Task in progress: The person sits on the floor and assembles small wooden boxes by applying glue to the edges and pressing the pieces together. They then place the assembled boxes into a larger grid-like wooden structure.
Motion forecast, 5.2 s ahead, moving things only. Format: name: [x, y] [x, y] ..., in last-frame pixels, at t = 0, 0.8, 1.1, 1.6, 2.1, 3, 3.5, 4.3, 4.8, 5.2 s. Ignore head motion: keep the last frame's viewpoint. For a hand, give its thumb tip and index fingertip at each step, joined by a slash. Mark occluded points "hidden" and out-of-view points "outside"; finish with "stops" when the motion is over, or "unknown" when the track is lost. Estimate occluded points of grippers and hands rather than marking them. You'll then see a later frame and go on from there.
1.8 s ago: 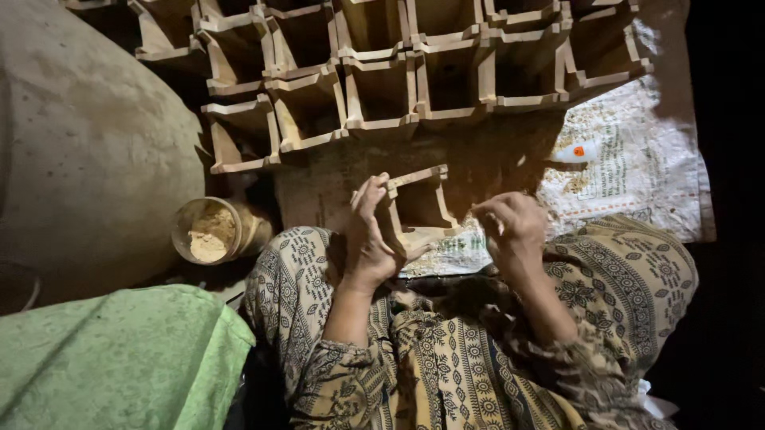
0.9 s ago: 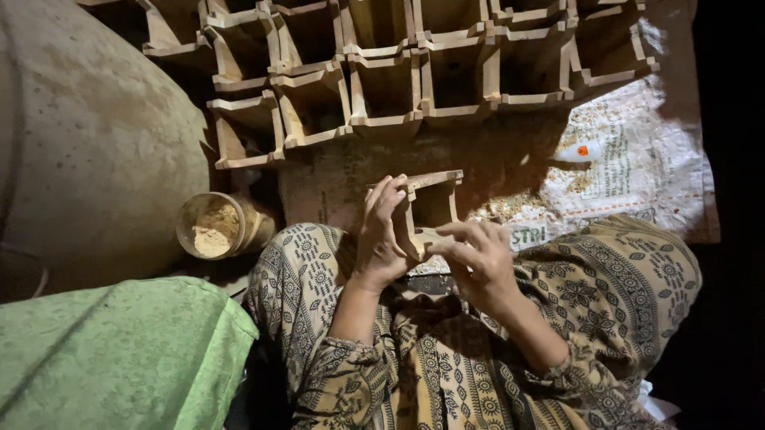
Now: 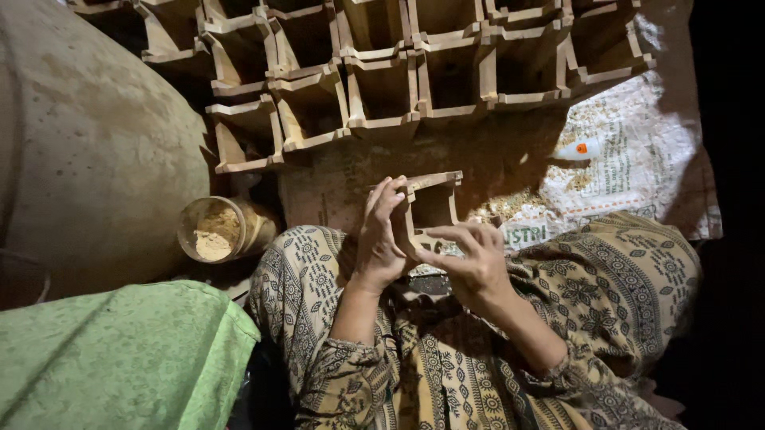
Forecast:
tapered wooden box: [428, 215] [420, 211] [414, 209] [406, 213] [416, 221] [418, 222] [417, 222] [410, 210] stops
small white glue bottle: [574, 152] [568, 159] [566, 161] [496, 188] [475, 196] [467, 201] [478, 201] [483, 224] [480, 224] [487, 221]
left hand: [424, 233]/[402, 194] [431, 226]/[388, 187] [426, 226]/[378, 183] [433, 252]/[367, 191] [432, 261]/[375, 193] [431, 260]/[377, 195] [430, 263]/[374, 201] [430, 240]/[386, 204] [425, 233]/[388, 205] [418, 226]/[386, 205]
right hand: [452, 252]/[424, 261] [575, 168]/[571, 156] [567, 177]/[577, 160] [488, 201]/[499, 181] [481, 203]/[483, 190] [481, 202]/[479, 196] [489, 205]/[490, 198] [489, 231]/[489, 220] [484, 229]/[486, 219] [495, 222]/[498, 214]

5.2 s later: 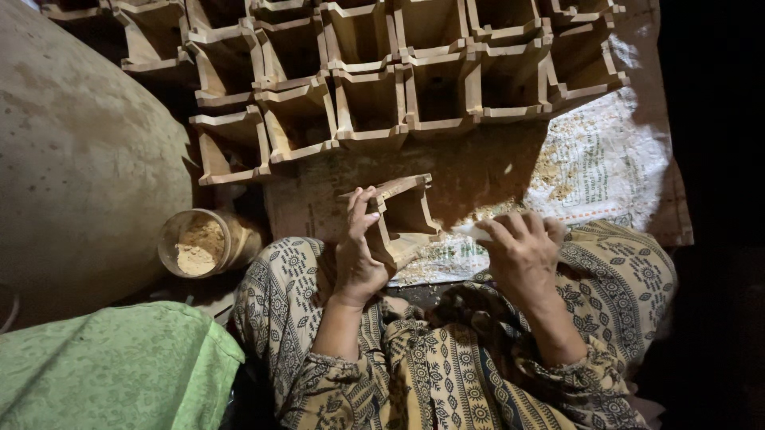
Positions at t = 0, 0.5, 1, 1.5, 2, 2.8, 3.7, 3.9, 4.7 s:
tapered wooden box: [400, 222] [402, 220] [404, 220] [402, 221] [402, 220] [398, 209] [386, 209] [380, 206] [350, 125]
small white glue bottle: [475, 232] [442, 256] [432, 258] [437, 257] [434, 257] [398, 200] [442, 195] [492, 185] [555, 172]
left hand: [407, 237]/[375, 217] [386, 237]/[382, 211] [395, 240]/[383, 214] [394, 239]/[384, 213] [395, 238]/[382, 211] [390, 220]/[359, 188] [406, 236]/[338, 185] [401, 239]/[329, 184] [367, 144]/[241, 102]
right hand: [481, 231]/[484, 224] [448, 262]/[447, 248] [440, 262]/[439, 252] [446, 258]/[444, 250] [438, 258]/[437, 249] [409, 202]/[400, 191] [447, 206]/[451, 186] [495, 202]/[501, 176] [542, 177]/[552, 177]

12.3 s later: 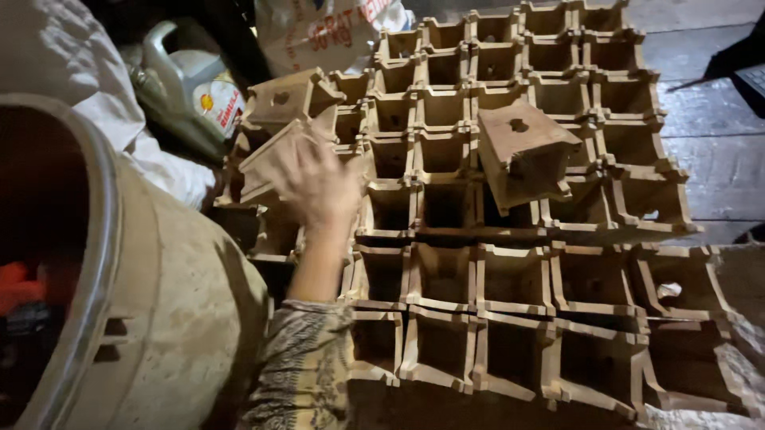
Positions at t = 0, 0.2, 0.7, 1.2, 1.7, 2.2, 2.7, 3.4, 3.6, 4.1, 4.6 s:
tapered wooden box: [526, 153] [526, 153] [446, 112] [390, 105] [376, 133] stops
small white glue bottle: hidden hidden hidden outside outside [634, 422] outside stops
tapered wooden box: hidden [298, 351] [298, 351] [298, 351] [298, 351] [298, 351] [298, 351] [300, 350] [297, 354] outside outside
left hand: [369, 163]/[326, 120] [539, 179]/[474, 113] [431, 142]/[417, 99] [399, 141]/[369, 102] [382, 409]/[355, 375] [373, 393]/[357, 372] [355, 382]/[347, 379] [341, 373]/[329, 366] [332, 380]/[325, 374] [299, 404]/[308, 394] outside

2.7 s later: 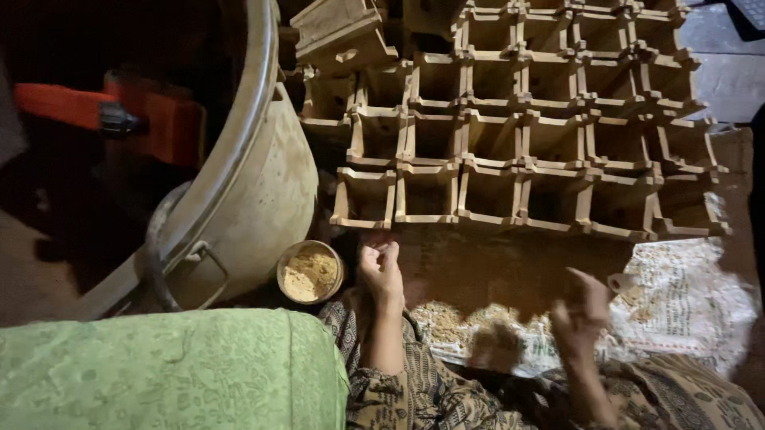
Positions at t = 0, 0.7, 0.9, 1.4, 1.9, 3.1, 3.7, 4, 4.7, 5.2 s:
tapered wooden box: [363, 199] [364, 197] [359, 203] [455, 255] [487, 290] [453, 274] [477, 289] [485, 301] [469, 301] [442, 282]
left hand: [395, 246]/[387, 244] [383, 237]/[371, 233] [379, 239]/[371, 235] [355, 252]/[362, 245] [487, 324]/[461, 316] [439, 302]/[420, 276] [463, 313]/[451, 288] [475, 322]/[463, 296] [463, 309]/[450, 294] [436, 289]/[422, 270]
right hand: [559, 300]/[570, 269] [364, 226]/[360, 226] [367, 228]/[367, 228] [497, 299]/[464, 275] [520, 307]/[489, 294] [529, 297]/[544, 290] [538, 290]/[538, 288] [526, 298]/[532, 293] [511, 301]/[525, 279] [540, 312]/[569, 308]

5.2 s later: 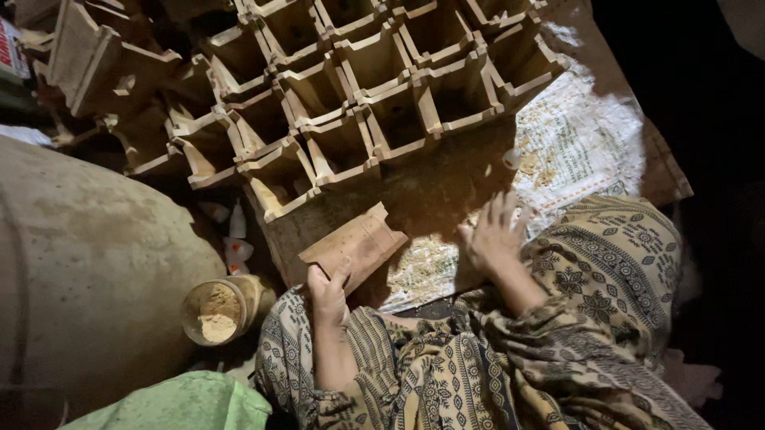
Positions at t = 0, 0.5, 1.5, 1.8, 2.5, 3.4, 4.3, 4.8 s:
tapered wooden box: [354, 248] [377, 246] [387, 251] [387, 251] [382, 249] [389, 245] [377, 248] [383, 248]
left hand: [348, 259]/[330, 248] [374, 262]/[355, 248] [389, 265]/[371, 266] [385, 267]/[368, 267] [387, 262]/[372, 258] [387, 272]/[365, 257] [394, 270]/[374, 256] [392, 272]/[372, 263]
right hand: [461, 224]/[488, 205] [471, 216]/[476, 200] [421, 234]/[425, 219] [417, 230]/[423, 211] [412, 239]/[411, 208] [470, 222]/[467, 218] [397, 249]/[397, 221] [404, 257]/[401, 241]

